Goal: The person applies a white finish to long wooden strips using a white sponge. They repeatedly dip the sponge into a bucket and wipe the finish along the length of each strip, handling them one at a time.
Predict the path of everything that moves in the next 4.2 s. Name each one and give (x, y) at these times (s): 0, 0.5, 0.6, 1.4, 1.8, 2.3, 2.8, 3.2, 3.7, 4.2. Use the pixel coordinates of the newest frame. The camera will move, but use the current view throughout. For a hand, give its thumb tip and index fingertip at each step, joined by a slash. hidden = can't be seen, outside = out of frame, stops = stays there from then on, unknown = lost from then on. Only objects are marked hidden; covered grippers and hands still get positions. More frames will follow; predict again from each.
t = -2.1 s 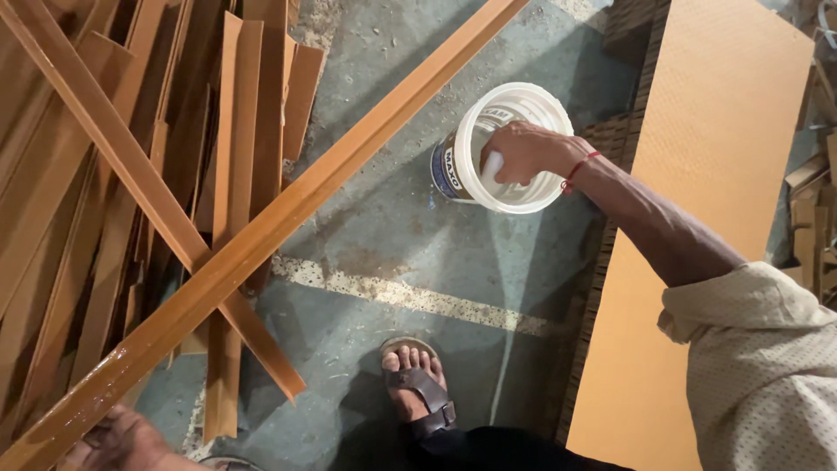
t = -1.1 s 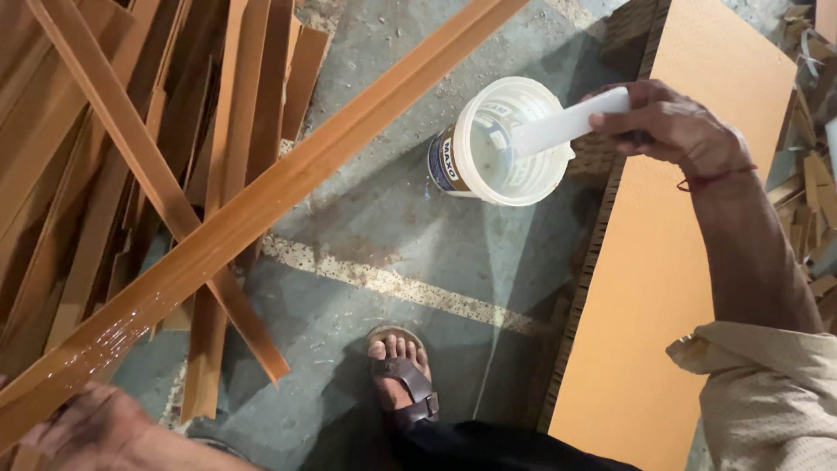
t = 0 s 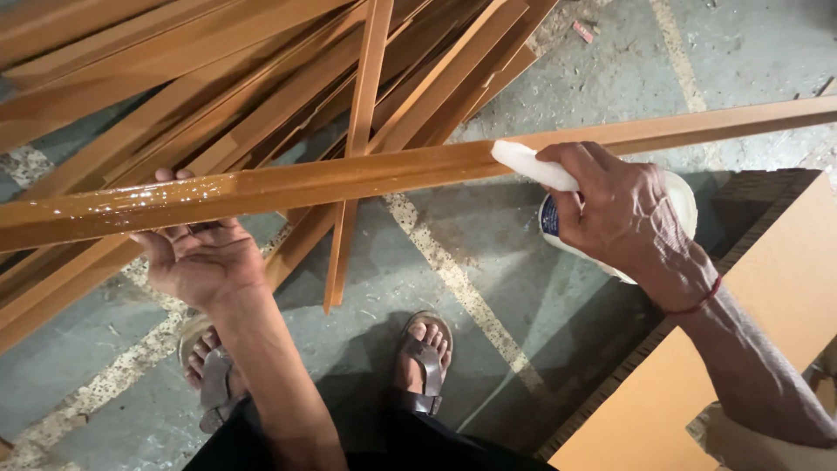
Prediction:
white foam sponge: (536, 166) (533, 168) (534, 164) (499, 170) (482, 166) (329, 181) (362, 177) (436, 164) (537, 141) (363, 180)
long glossy brown angled strip: (353, 178) (338, 179) (309, 179) (303, 204) (302, 202) (297, 207) (299, 206) (311, 198) (323, 193) (317, 195)
left hand: (122, 229)/(143, 186) (126, 231)/(149, 211) (162, 225)/(169, 199) (261, 220)/(272, 188) (286, 214)/(289, 183) (279, 212)/(300, 181) (256, 218)/(275, 191) (245, 217)/(262, 186) (244, 212)/(262, 186) (236, 216)/(255, 188)
right hand: (559, 182)/(550, 159) (532, 184)/(532, 157) (530, 178)/(530, 148) (494, 185)/(491, 155) (473, 181)/(475, 158) (338, 211)/(343, 152) (361, 196)/(392, 182) (454, 158)/(432, 151) (537, 154)/(539, 127) (368, 178)/(368, 161)

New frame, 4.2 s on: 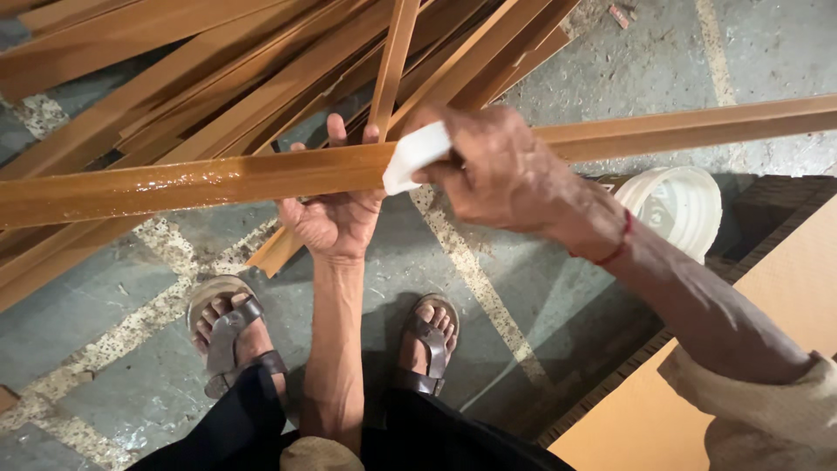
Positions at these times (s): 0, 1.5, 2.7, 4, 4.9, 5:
white foam sponge: (416, 156) (497, 157) (460, 166) (660, 160) (655, 223) (647, 223)
long glossy brown angled strip: (356, 170) (362, 171) (361, 171) (380, 169) (407, 134) (411, 126)
left hand: (274, 184)/(296, 157) (256, 186)/(281, 151) (248, 192)/(273, 151) (251, 177)/(270, 144) (216, 184)/(265, 138) (210, 183)/(259, 134)
right hand: (422, 154)/(423, 136) (519, 148)/(514, 139) (473, 170)/(469, 150) (676, 164)/(681, 142) (655, 234)/(656, 215) (648, 236)/(648, 214)

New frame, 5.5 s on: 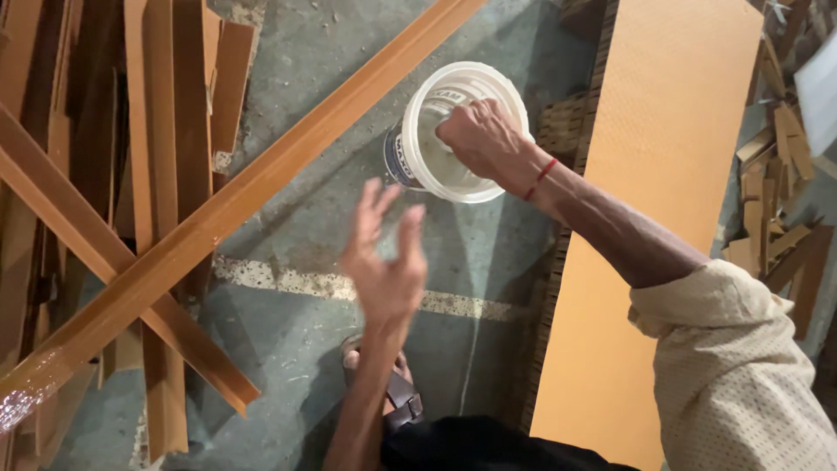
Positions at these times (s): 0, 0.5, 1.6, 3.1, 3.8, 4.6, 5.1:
white foam sponge: hidden hidden hidden (502, 134) (623, 77) (462, 116) (261, 209)
long glossy brown angled strip: (229, 209) (229, 209) (229, 209) (229, 209) (177, 216) (185, 263) (141, 295)
white plastic bucket with blue label: (456, 135) (453, 159) (454, 164) (450, 164) (444, 166) stops
left hand: (410, 216)/(374, 186) (420, 202)/(405, 188) (415, 220)/(400, 201) (418, 213)/(408, 203) (221, 214)/(225, 186) (233, 254)/(242, 215) (222, 268)/(213, 248)
right hand: (457, 141)/(450, 142) (473, 146)/(468, 143) (447, 184)/(446, 169) (524, 145)/(511, 125) (669, 99)/(655, 99) (495, 132)/(474, 110) (296, 212)/(249, 192)

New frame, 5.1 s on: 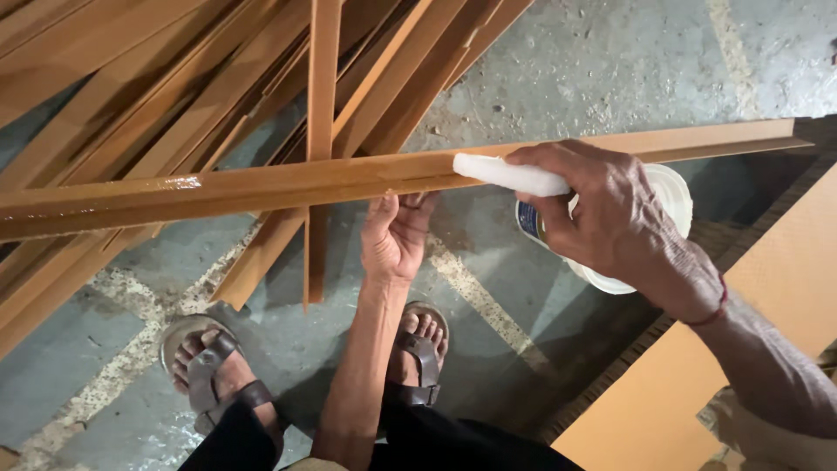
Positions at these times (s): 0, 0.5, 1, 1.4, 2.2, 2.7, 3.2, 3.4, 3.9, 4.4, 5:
white foam sponge: (513, 174) (485, 181) (444, 177) (315, 196) (425, 180) (202, 170) (286, 159) (347, 145) (47, 175) (148, 178) (515, 158)
long glossy brown angled strip: (340, 179) (311, 181) (271, 186) (268, 189) (260, 190) (240, 187) (179, 185) (181, 185) (160, 192) (164, 188) (288, 172)
left hand: (393, 195)/(392, 174) (326, 208)/(363, 192) (307, 206)/(338, 191) (321, 212)/(340, 199) (314, 208)/(340, 190) (338, 198)/(363, 205) (338, 183)/(367, 185) (329, 191)/(360, 172) (336, 189)/(361, 182) (340, 191)/(362, 183) (278, 207)/(310, 186)
right hand: (537, 193)/(518, 156) (500, 205)/(471, 158) (442, 178)/(417, 154) (307, 201)/(286, 170) (438, 190)/(433, 174) (190, 173)/(171, 155) (285, 172)/(299, 151) (365, 159)/(382, 141) (59, 182)/(34, 161) (181, 171)/(196, 163) (525, 182)/(515, 146)

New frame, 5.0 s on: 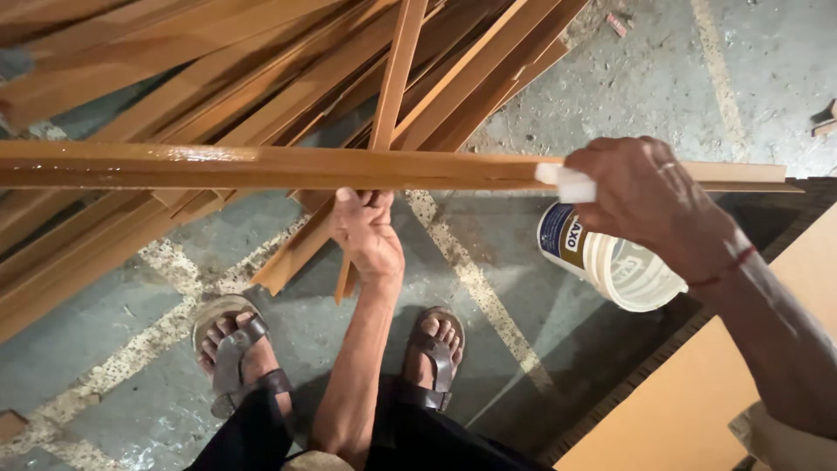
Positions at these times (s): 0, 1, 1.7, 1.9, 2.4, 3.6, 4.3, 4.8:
white foam sponge: (566, 182) (454, 147) (520, 230) (454, 132) (508, 162) (700, 256) (622, 268) hidden
long glossy brown angled strip: (353, 169) (341, 170) (350, 176) (354, 172) (346, 165) (431, 167) (478, 177) (478, 177)
white plastic bucket with blue label: (615, 253) (615, 253) (615, 253) (615, 253) (615, 253) (615, 253) (642, 260) (636, 263)
left hand: (341, 199)/(370, 184) (324, 194)/(349, 189) (322, 195)/(348, 199) (320, 196)/(344, 185) (318, 192)/(345, 194) (349, 202)/(390, 202) (606, 269)/(592, 237) (599, 276)/(587, 255)
right hand: (573, 204)/(567, 171) (470, 157)/(484, 151) (516, 241)/(487, 197) (459, 162)/(448, 124) (529, 163)/(514, 163) (691, 270)/(700, 247) (641, 280)/(629, 259) (595, 266)/(600, 250)

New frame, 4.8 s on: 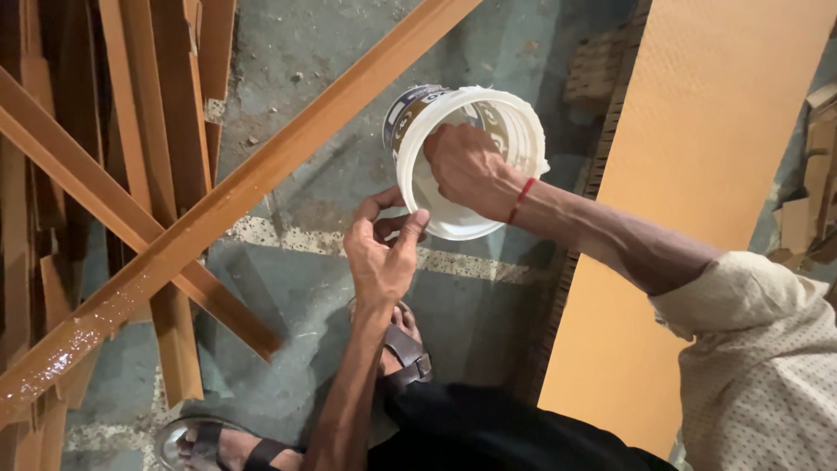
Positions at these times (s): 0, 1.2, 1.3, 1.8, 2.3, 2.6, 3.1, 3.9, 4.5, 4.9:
white foam sponge: hidden (488, 137) (511, 137) (548, 135) (286, 213) (201, 243) (166, 278) (214, 248) outside outside
long glossy brown angled strip: (216, 212) (216, 212) (216, 212) (179, 269) (135, 300) (118, 309) (93, 326) (86, 330) (84, 336) (43, 360)
white plastic bucket with blue label: (464, 160) (456, 143) stops
left hand: (421, 212)/(403, 194) (397, 197)/(395, 186) (345, 204)/(359, 189) (225, 246)/(218, 210) (179, 293)/(180, 257) (179, 288)/(180, 258) (165, 300)/(154, 275) (134, 329)/(145, 289) (144, 314)/(156, 271) (159, 299)/(161, 271)
right hand: (446, 178)/(441, 157) (485, 156)/(485, 155) (511, 156)/(507, 155) (551, 165)/(530, 163) (295, 238)/(282, 210) (214, 262)/(188, 236) (189, 281)/(145, 267) (233, 246)/(218, 227) outside outside

